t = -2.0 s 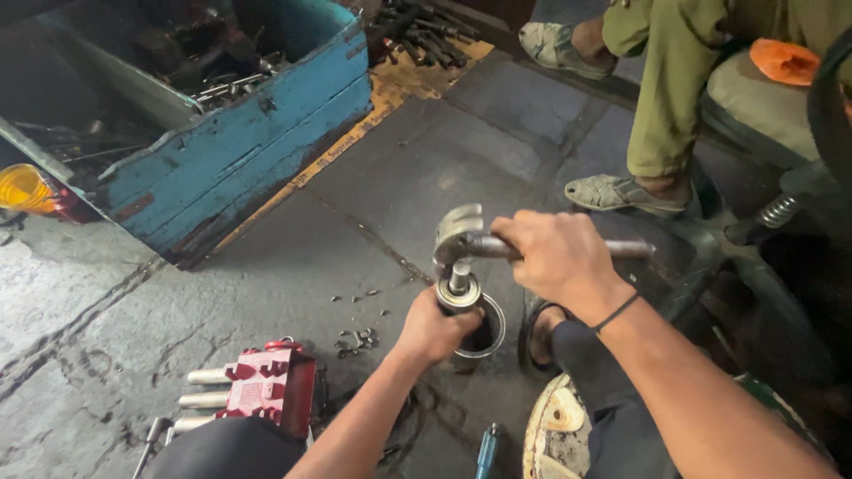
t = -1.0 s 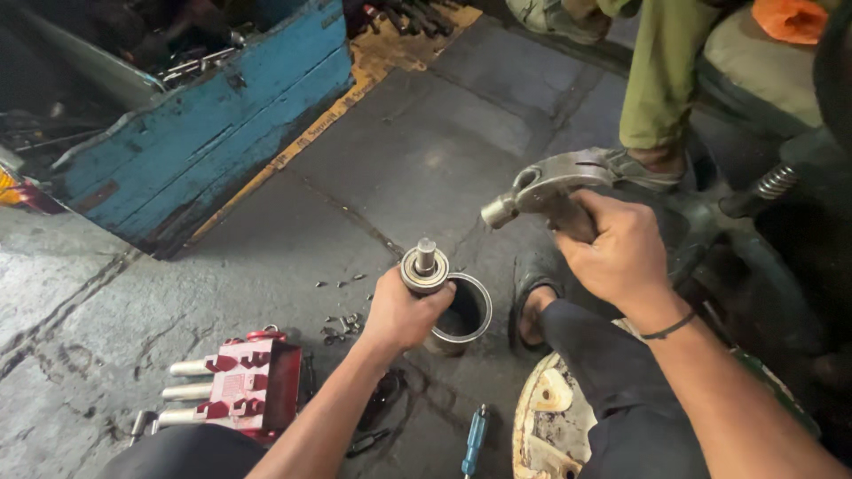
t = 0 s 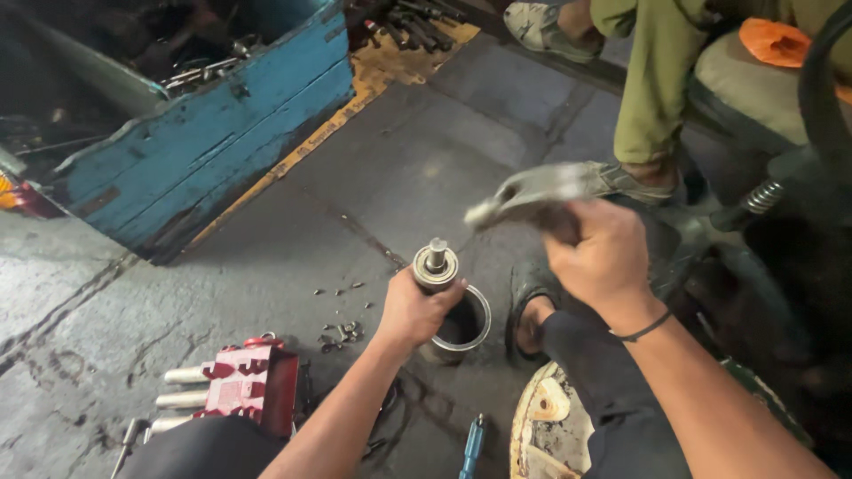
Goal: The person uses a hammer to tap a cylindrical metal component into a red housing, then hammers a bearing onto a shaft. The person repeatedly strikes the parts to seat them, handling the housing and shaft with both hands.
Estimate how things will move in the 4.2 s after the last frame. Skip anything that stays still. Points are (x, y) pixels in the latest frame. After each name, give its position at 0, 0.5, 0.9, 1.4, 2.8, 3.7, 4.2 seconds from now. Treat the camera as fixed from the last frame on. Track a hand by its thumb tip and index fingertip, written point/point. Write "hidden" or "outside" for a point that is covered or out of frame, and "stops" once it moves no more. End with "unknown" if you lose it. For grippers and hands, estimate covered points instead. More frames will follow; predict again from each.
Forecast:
steel claw hammer: (559, 217) (538, 215) (499, 233) (498, 197) (505, 254) (528, 209) (518, 208)
right hand: (547, 233)/(545, 215) (528, 222)/(526, 204) (521, 240)/(510, 220) (496, 212)/(498, 202) (500, 270)/(488, 244) (527, 227)/(526, 199) (520, 221)/(516, 194)

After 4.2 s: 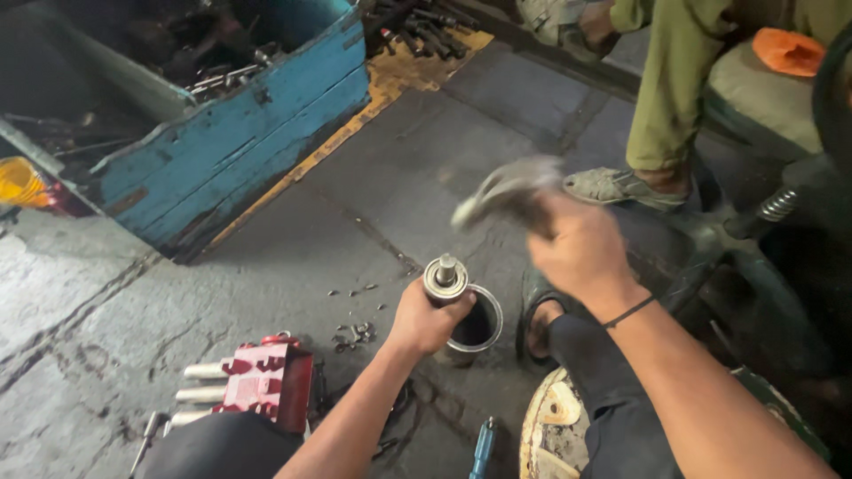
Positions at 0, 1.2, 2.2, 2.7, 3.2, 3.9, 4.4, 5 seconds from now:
steel claw hammer: (530, 210) (513, 214) (530, 242) (523, 252) (533, 231) (522, 223) (503, 226) (527, 210)
left hand: (470, 297)/(463, 286) (478, 302)/(468, 285) (475, 283)/(455, 261) (474, 289)/(454, 272) (473, 291)/(457, 284) (477, 292)/(467, 284) (478, 298)/(470, 291) (473, 303)/(466, 293)
right hand: (531, 223)/(528, 197) (521, 233)/(523, 213) (509, 247)/(505, 233) (537, 264)/(529, 241) (532, 251)/(535, 228) (523, 242)/(529, 224) (501, 243)/(496, 220) (516, 224)/(524, 207)

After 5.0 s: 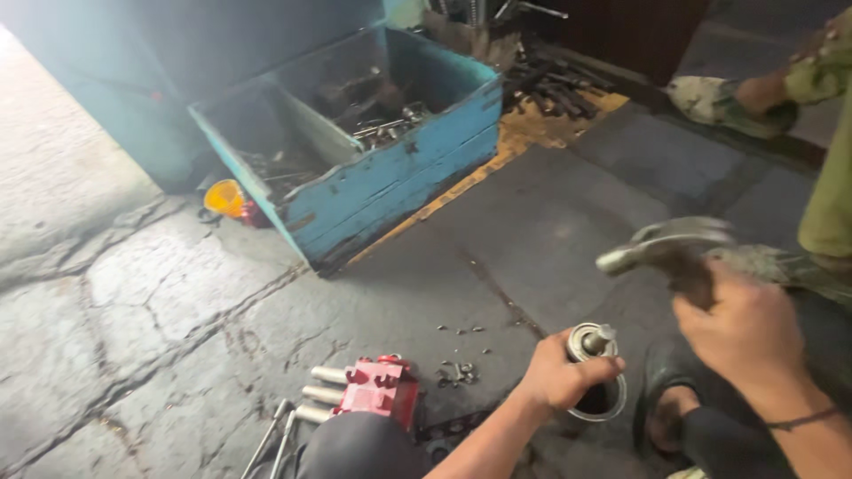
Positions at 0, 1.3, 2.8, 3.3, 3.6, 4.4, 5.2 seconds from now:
steel claw hammer: (690, 277) (671, 287) (676, 279) (727, 393) (723, 393) (644, 405) (638, 410)
metal shaft with bearing: (591, 346) (580, 340) (500, 322) (549, 356) (550, 347) (561, 335) (560, 347)
left hand: (613, 365)/(604, 353) (608, 354)/(596, 341) (487, 314)/(509, 302) (523, 322)/(570, 347) (524, 309)/(564, 337) (542, 305)/(575, 336) (544, 307)/(570, 336)
right hand: (674, 290)/(685, 273) (672, 314)/(681, 278) (648, 304)/(670, 266) (699, 364)/(697, 374) (694, 380)/(707, 395) (629, 431)/(635, 401) (620, 420)/(643, 399)

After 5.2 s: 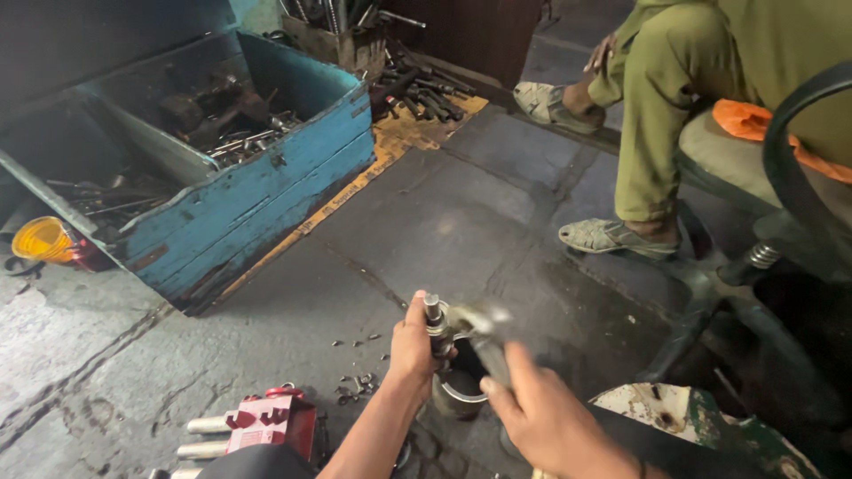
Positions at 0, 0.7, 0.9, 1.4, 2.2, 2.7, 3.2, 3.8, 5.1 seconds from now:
steel claw hammer: (495, 362) (558, 297) (505, 334) (507, 339) (518, 335) (491, 387) (519, 346) (507, 337) (130, 337)
left hand: (417, 292)/(443, 314) (426, 298)/(451, 325) (428, 298)/(456, 326) (429, 294)/(456, 319) (433, 296)/(457, 323) (428, 294)/(450, 320) (433, 293)/(455, 317) (409, 304)/(434, 325) (84, 370)/(149, 357)
right hand: (482, 374)/(500, 351) (537, 334)/(536, 304) (485, 342)/(512, 332) (497, 364)/(514, 363) (504, 349)/(527, 337) (485, 404)/(507, 387) (504, 366)/(523, 361) (497, 369)/(486, 358) (120, 382)/(146, 355)

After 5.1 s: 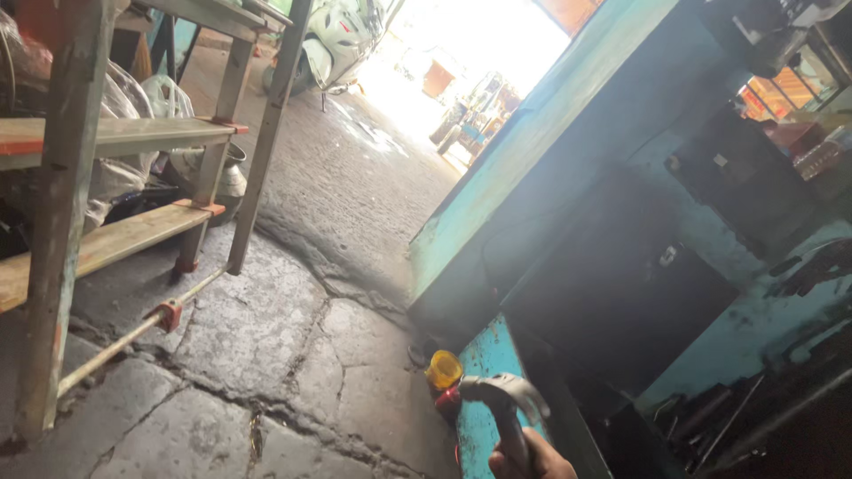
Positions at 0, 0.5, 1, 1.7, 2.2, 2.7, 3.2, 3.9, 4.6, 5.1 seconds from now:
steel claw hammer: (511, 432) (527, 410) (601, 430) (786, 475) outside outside outside outside outside outside
metal shaft with bearing: hidden hidden (422, 448) (606, 417) outside outside outside outside outside outside
right hand: (492, 453)/(504, 448) (527, 423)/(536, 404) (632, 461)/(630, 428) outside outside outside outside outside outside outside

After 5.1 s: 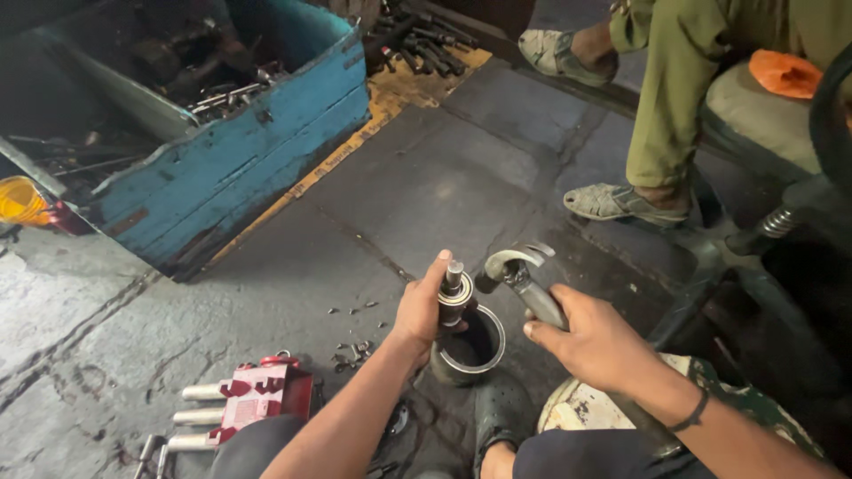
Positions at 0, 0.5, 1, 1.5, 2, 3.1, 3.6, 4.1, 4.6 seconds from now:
steel claw hammer: (541, 302) (562, 280) (554, 278) (569, 266) (569, 276) (567, 281) (601, 249) (549, 246) (517, 249)
metal shaft with bearing: (454, 293) (447, 282) (460, 283) (491, 312) (475, 307) (454, 282) (449, 281) (459, 291) (455, 288)
left hand: (444, 254)/(466, 286) (474, 308)/(468, 297) (473, 308)/(469, 290) (486, 333)/(492, 311) (471, 329)/(480, 308) (463, 312)/(467, 295) (458, 312)/(463, 293) (466, 316)/(472, 299) (466, 314)/(468, 299)
right hand: (529, 327)/(545, 324) (542, 301)/(553, 297) (533, 298)/(551, 295) (544, 286)/(554, 272) (550, 292)/(562, 271) (548, 297)/(553, 278) (555, 270)/(566, 255) (523, 260)/(535, 236) (517, 271)/(523, 248)

